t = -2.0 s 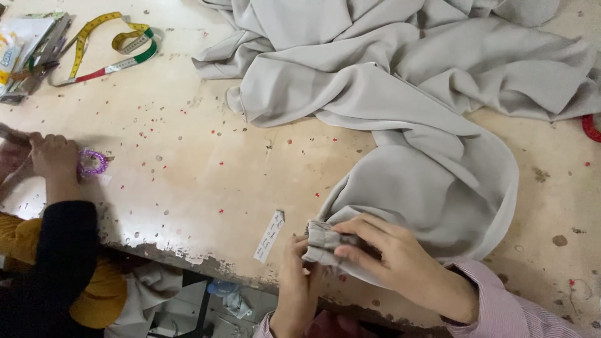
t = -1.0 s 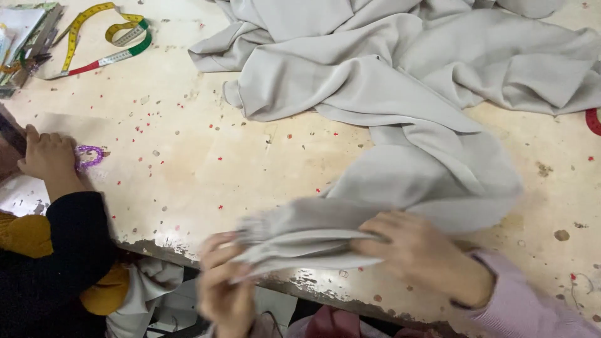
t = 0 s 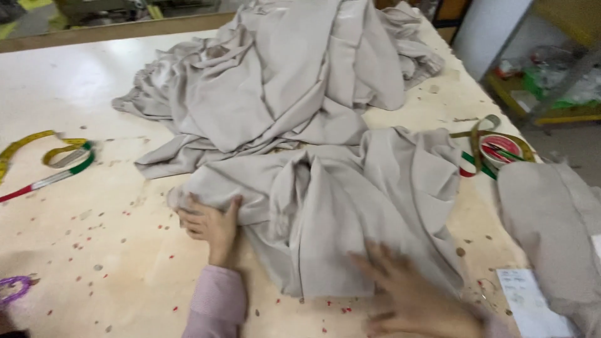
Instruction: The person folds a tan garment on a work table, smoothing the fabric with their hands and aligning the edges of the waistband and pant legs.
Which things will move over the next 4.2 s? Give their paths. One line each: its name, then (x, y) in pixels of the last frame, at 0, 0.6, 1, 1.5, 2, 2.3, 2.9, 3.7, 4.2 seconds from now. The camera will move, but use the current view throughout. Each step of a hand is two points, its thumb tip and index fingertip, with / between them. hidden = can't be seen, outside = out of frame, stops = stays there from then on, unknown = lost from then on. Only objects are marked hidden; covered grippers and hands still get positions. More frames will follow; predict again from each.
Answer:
tan garment with gathered cuff: (333, 216) (420, 269) (410, 235) outside hidden hidden hidden hidden hidden
tan garment with waist seam: (293, 61) (293, 61) (293, 61) (293, 61) (293, 61) (293, 61) (319, 67) (385, 213) (348, 267)
left hand: (242, 198)/(191, 196) (352, 233)/(361, 214) (374, 231)/(357, 210) outside outside/(564, 325) (360, 168)/(352, 157) (320, 129)/(320, 130) (290, 278)/(308, 246) (238, 318)/(231, 321)
right hand: (376, 290)/(358, 241) (426, 223)/(417, 207) (457, 241)/(452, 231) outside/(558, 316) outside (407, 193)/(401, 179) (382, 174)/(378, 165) (462, 205)/(461, 195) (367, 224)/(352, 198)

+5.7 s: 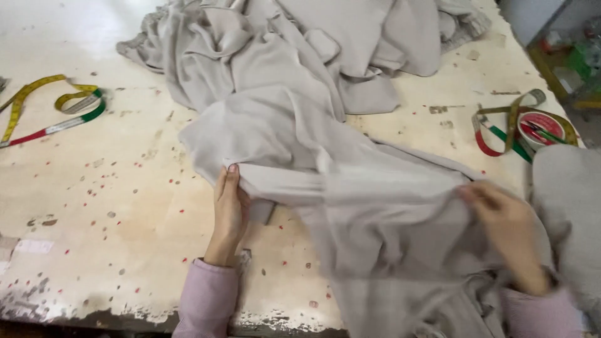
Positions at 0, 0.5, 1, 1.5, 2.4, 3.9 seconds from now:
tan garment with waist seam: (362, 211) (348, 217) (325, 216) (364, 205) (335, 217) (346, 151)
left hand: (236, 167)/(237, 174) (232, 231)/(236, 225) (140, 206)/(156, 184) (198, 147)/(193, 128) (201, 185)/(198, 174) (208, 139)/(228, 136)
right hand: (465, 194)/(461, 191) (392, 218)/(390, 185) (409, 202)/(407, 200) (496, 176)/(516, 156) (420, 271)/(432, 258) (444, 70)/(447, 43)

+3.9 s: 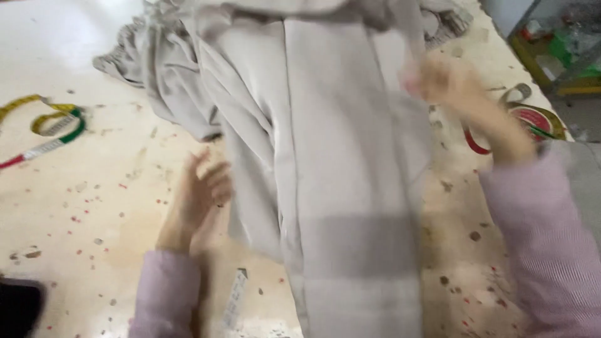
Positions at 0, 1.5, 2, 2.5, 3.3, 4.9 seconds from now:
tan garment with waist seam: (329, 160) (297, 199) (320, 212) (326, 209) (291, 185) (305, 195)
left hand: (191, 159)/(211, 154) (159, 235)/(134, 227) (168, 244)/(152, 228) (146, 266)/(143, 275) (125, 238)/(103, 218) (92, 281)/(100, 273)
right hand: (415, 76)/(417, 50) (500, 169)/(496, 181) unknown

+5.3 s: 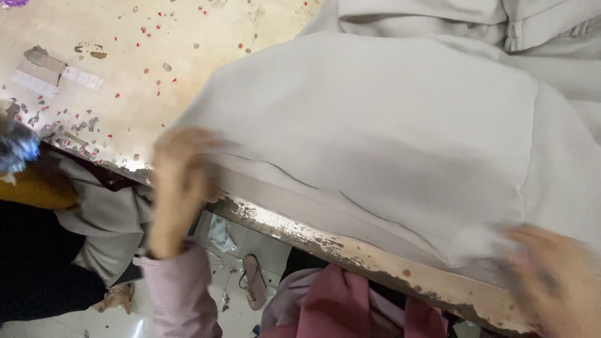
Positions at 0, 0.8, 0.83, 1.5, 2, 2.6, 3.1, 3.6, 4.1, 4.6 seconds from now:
tan garment with waist seam: (432, 155) (403, 153) (400, 150) (385, 147) (400, 154) (464, 173) (469, 169) (465, 175) (516, 190) (403, 158)
left hand: (200, 165)/(218, 145) (324, 201)/(326, 178) (337, 205)/(340, 180) (243, 176)/(204, 146) (230, 165)/(171, 135) (436, 307)/(464, 275) (270, 176)/(277, 174) (309, 198)/(325, 183) (383, 208)/(374, 162) (478, 295)/(510, 284)
right hand: (478, 257)/(472, 230) (353, 241)/(357, 227) (349, 239)/(348, 219) (405, 282)/(414, 238) (470, 283)/(479, 260) (462, 306)/(457, 288) outside outside outside outside

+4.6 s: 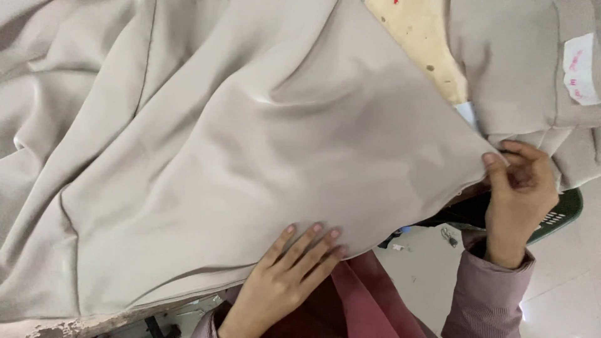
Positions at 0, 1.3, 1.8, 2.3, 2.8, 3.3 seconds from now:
tan garment with waist seam: (216, 169) (297, 139) (276, 134) (291, 147) (295, 147) (301, 146)
left hand: (324, 266)/(341, 244) (195, 253)/(195, 250) (228, 251)/(237, 239) (97, 244)/(105, 234) (349, 212)/(361, 183) (299, 183)/(310, 158)
right hand: (490, 155)/(506, 148) (542, 219)/(556, 195) unknown

